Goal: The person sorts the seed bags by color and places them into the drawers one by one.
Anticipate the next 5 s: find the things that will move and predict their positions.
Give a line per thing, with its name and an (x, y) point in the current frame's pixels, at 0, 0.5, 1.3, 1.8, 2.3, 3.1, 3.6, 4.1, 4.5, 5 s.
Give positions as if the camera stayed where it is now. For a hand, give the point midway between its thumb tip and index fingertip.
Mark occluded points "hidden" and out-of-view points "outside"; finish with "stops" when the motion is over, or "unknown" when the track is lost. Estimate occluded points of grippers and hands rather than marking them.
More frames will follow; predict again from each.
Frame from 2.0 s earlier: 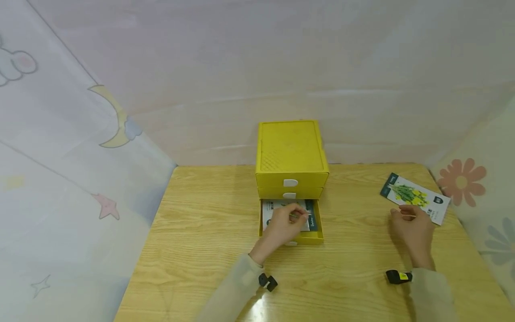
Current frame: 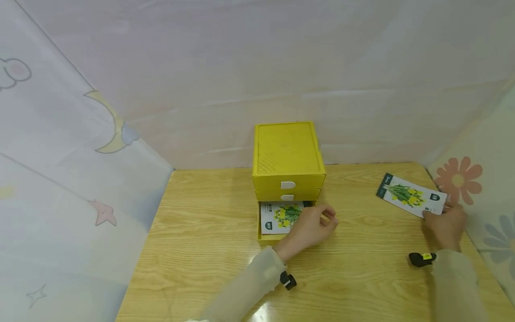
white seed packet with yellow flowers: (411, 196) (409, 199) (406, 209) (402, 212) (397, 214) (388, 218) (376, 221) (364, 220) (356, 221) (345, 221)
left hand: (344, 220) (358, 215) (367, 210) (376, 209) (373, 207) (363, 213) (352, 218) (340, 218) (332, 219) (322, 220)
right hand: (441, 210) (446, 215) (444, 219) (440, 222) (436, 220) (428, 232) (419, 233) (404, 230) (396, 231) (385, 228)

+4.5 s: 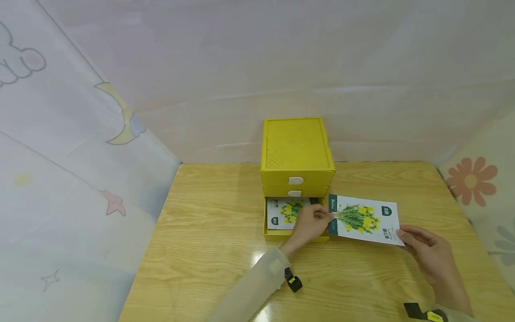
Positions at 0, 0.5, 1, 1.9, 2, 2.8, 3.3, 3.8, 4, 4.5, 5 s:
white seed packet with yellow flowers: (364, 219) (353, 219) (343, 219) (324, 219) (321, 220) (307, 219) (299, 219) (297, 216) (295, 214) stops
left hand: (339, 217) (329, 218) (320, 216) (300, 217) (298, 217) (284, 217) (278, 218) (275, 216) stops
right hand: (405, 230) (393, 227) (382, 226) (363, 228) (360, 227) (343, 228) (337, 228) (332, 225) (331, 223) (329, 220) (329, 217)

